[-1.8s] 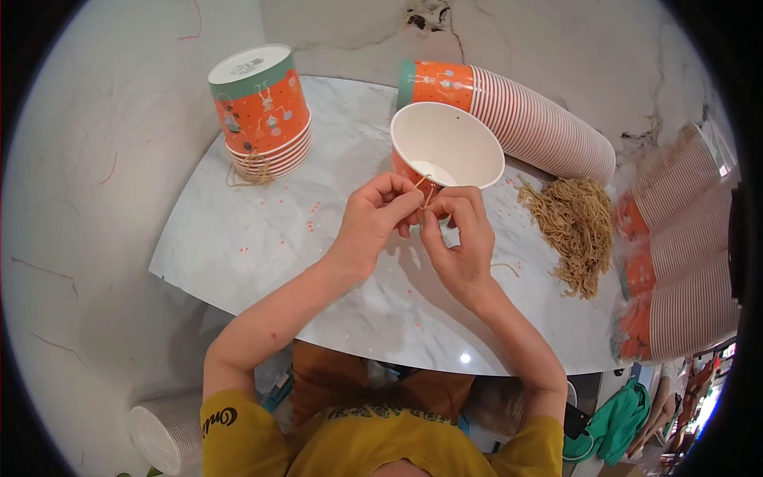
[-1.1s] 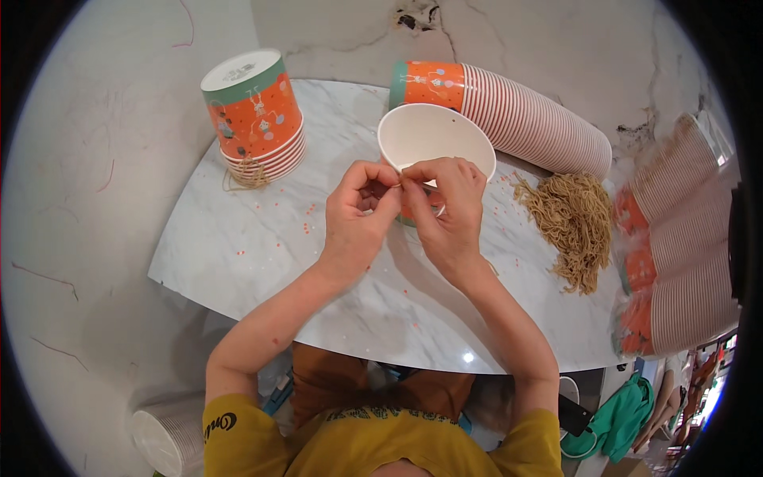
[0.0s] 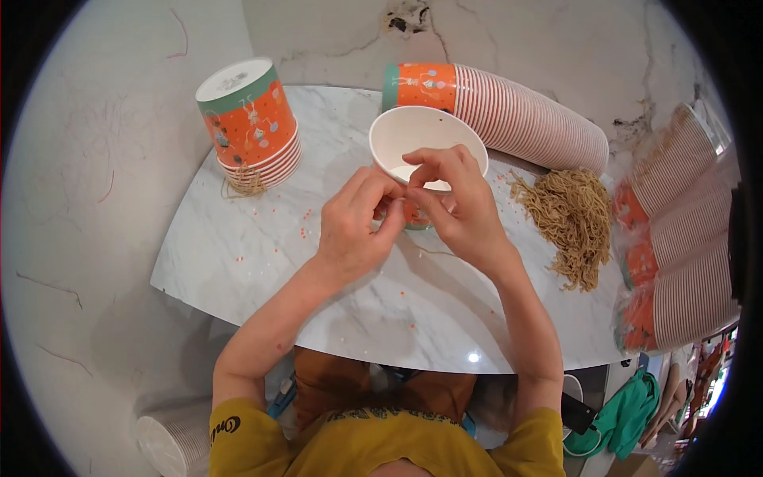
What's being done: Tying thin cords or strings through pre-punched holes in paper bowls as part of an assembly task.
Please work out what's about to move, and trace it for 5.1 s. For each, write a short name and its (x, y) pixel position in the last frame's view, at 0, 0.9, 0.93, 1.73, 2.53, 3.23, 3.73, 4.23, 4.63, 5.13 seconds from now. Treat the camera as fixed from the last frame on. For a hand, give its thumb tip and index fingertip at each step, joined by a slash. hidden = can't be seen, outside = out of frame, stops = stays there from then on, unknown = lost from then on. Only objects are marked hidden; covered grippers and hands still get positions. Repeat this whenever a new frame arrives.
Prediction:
thin tan cord: (407, 191) (423, 219) (423, 219) (427, 220) (417, 218) (411, 220) (410, 217) (413, 225) (408, 229) (407, 233)
left hand: (397, 204)/(399, 196) (409, 214)/(417, 214) (410, 215)/(418, 214) (414, 222)/(419, 220) (405, 203)/(410, 206) (394, 195)/(396, 201) (398, 199)/(399, 205) (409, 214)/(410, 215) (401, 204)/(404, 209) (400, 202)/(401, 210)
right hand: (418, 197)/(411, 161) (433, 226)/(431, 217) (433, 226)/(431, 217) (434, 224)/(431, 218) (418, 227)/(425, 225) (420, 221)/(415, 225) (410, 230)/(406, 221) (416, 236)/(407, 230) (409, 238)/(403, 237) (407, 243)/(403, 247)

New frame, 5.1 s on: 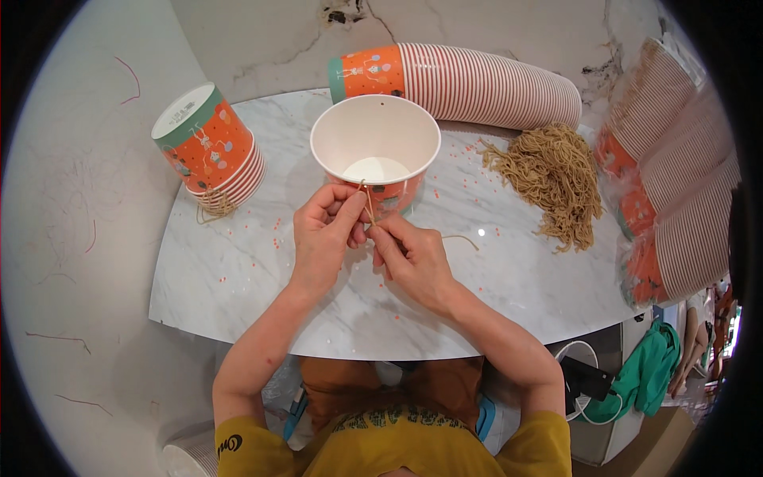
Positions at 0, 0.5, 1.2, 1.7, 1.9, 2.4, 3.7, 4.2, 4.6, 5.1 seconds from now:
orange paper bowl with white interior: (376, 150) (388, 158) (397, 159) (396, 161) (393, 162) (399, 165) (426, 181) (432, 173) (430, 174) (396, 178)
thin tan cord: (373, 223) (364, 231) (376, 222) (352, 259) (344, 278) (337, 269) (364, 249) (397, 224) (399, 229) (399, 189)
left hand: (358, 194)/(363, 202) (351, 191)/(357, 200) (369, 217)/(371, 220) (366, 209)/(364, 212) (363, 205)/(363, 208) (361, 203)/(369, 216) (370, 219)/(377, 226) (380, 247)/(401, 219) (383, 242)/(400, 208) (340, 183)/(331, 184)
right hand: (376, 233)/(373, 238) (367, 241)/(367, 246) (374, 230)/(366, 238) (357, 275)/(357, 271) (359, 301)/(360, 295) (352, 302)/(354, 299) (362, 270)/(354, 268) (389, 236)/(382, 230) (389, 241)/(382, 229) (456, 181)/(456, 177)

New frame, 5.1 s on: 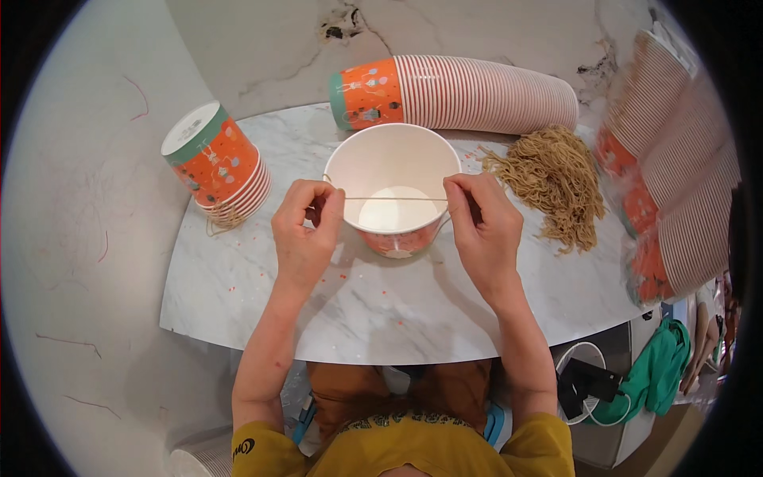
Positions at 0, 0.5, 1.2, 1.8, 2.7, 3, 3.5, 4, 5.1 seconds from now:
orange paper bowl with white interior: (393, 188) (382, 180) (362, 187) (363, 182) (363, 179) (363, 179) (363, 179) (364, 181) (354, 185)
thin tan cord: (397, 199) (393, 195) (399, 182) (402, 184) (424, 154) (422, 151) (423, 152) (423, 154) (411, 149)
left hand: (341, 195)/(333, 197) (380, 243)/(393, 222) (324, 213)/(321, 201) (412, 271)/(401, 224) (375, 237)/(380, 231) (376, 242)/(381, 235) (364, 233)/(362, 223) (338, 223)/(339, 208) (363, 229)/(368, 218)
right hand: (452, 189)/(452, 185) (418, 205)/(417, 200) (421, 206)/(413, 189) (435, 210)/(414, 197) (458, 187)/(453, 169) (393, 249)/(379, 222) (386, 245)/(387, 236) (394, 234)/(399, 231) (390, 229)/(397, 232)

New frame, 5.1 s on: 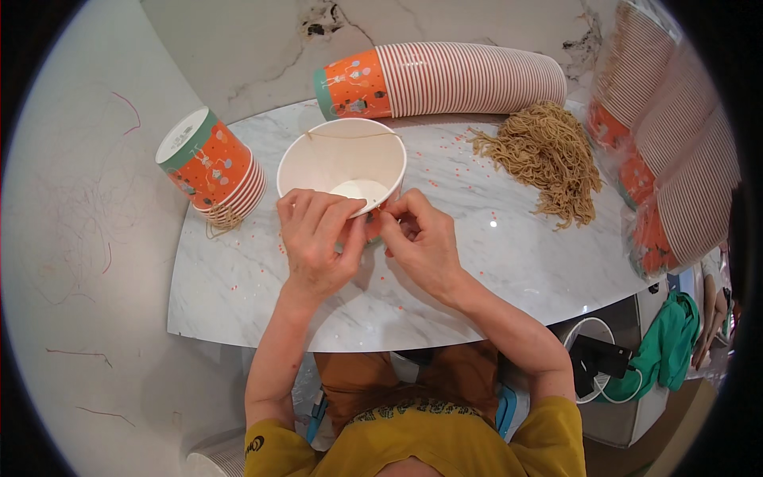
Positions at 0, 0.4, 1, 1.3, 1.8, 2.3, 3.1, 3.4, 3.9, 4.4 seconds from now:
orange paper bowl with white interior: (343, 174) (345, 173) (345, 176) (341, 176) (341, 178) (355, 151) (365, 127) (370, 129) (357, 133) (360, 136)
thin tan cord: (397, 135) (398, 135) (398, 134) (394, 133) (407, 159) (391, 166) (400, 134) (405, 137) (399, 139) (385, 153)
left hand: (356, 217)/(359, 205) (358, 190)/(361, 176) (366, 203)/(367, 208) (364, 200)/(362, 205) (347, 240)/(345, 237) (372, 221)/(372, 220) (373, 160)/(376, 167) (362, 168)/(366, 173) (363, 177)/(360, 178) (356, 176)/(354, 178)
right hand: (383, 215)/(390, 217) (384, 215)/(388, 215) (380, 212)/(384, 214) (378, 215)/(383, 214) (407, 196)/(411, 188) (381, 221)/(389, 213) (383, 180)/(388, 176) (388, 182)/(391, 176) (395, 179)/(397, 173) (384, 198)/(381, 189)

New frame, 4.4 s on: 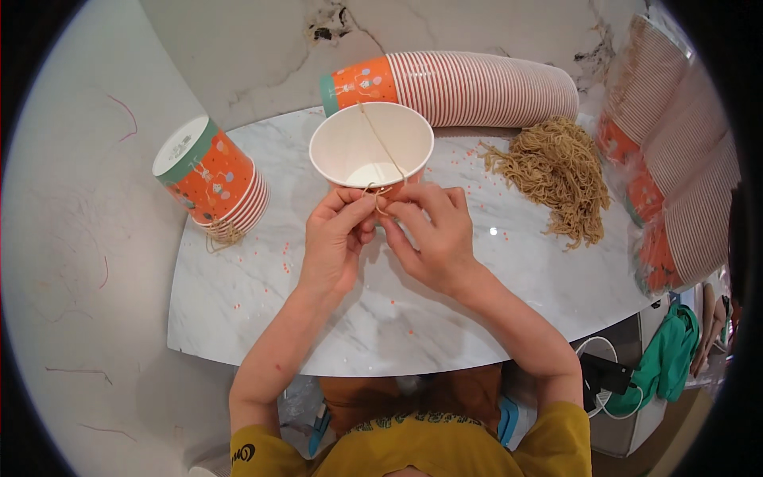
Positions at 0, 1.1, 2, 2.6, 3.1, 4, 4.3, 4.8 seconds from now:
orange paper bowl with white interior: (372, 153) (371, 154) (392, 153) stops
left hand: (368, 196)/(365, 198) (375, 205)/(373, 208) (378, 215)/(378, 208) (382, 215)/(370, 192) (383, 217)/(377, 199) (380, 217)/(379, 209) (379, 216)/(385, 211) (384, 220)/(377, 210)
right hand: (396, 220)/(395, 211) (388, 217)/(396, 213) (397, 202)/(404, 197) (400, 211)/(398, 202) (400, 216)/(401, 205) (400, 212)/(402, 204) (400, 215)/(401, 204) (403, 219)/(401, 206)

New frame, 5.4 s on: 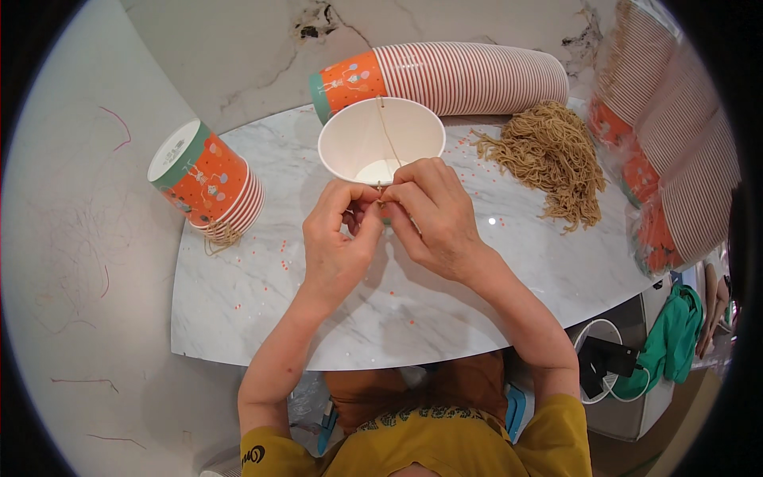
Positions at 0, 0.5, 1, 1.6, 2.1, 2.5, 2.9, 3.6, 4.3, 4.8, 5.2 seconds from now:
thin tan cord: (397, 160) (399, 160) (397, 167) (400, 169) (400, 168) (397, 171) (394, 172) (391, 166) (406, 167) stops
left hand: (372, 205)/(372, 193) (369, 206)/(377, 195) (372, 203)/(373, 207) (378, 210)/(385, 209) (373, 209)/(390, 192) (374, 204)/(379, 191) (371, 202)/(377, 190) (375, 201)/(380, 191) (367, 200)/(375, 190) (367, 200)/(374, 190) (362, 199)/(368, 192)
right hand: (397, 208)/(396, 197) (398, 207)/(397, 196) (405, 203)/(406, 197) (394, 213)/(400, 205) (399, 214)/(397, 207) (403, 211)/(400, 205) (392, 222)/(394, 209) (396, 211)/(399, 206) (400, 213)/(402, 208) (405, 221)/(412, 217) (406, 220)/(414, 219)

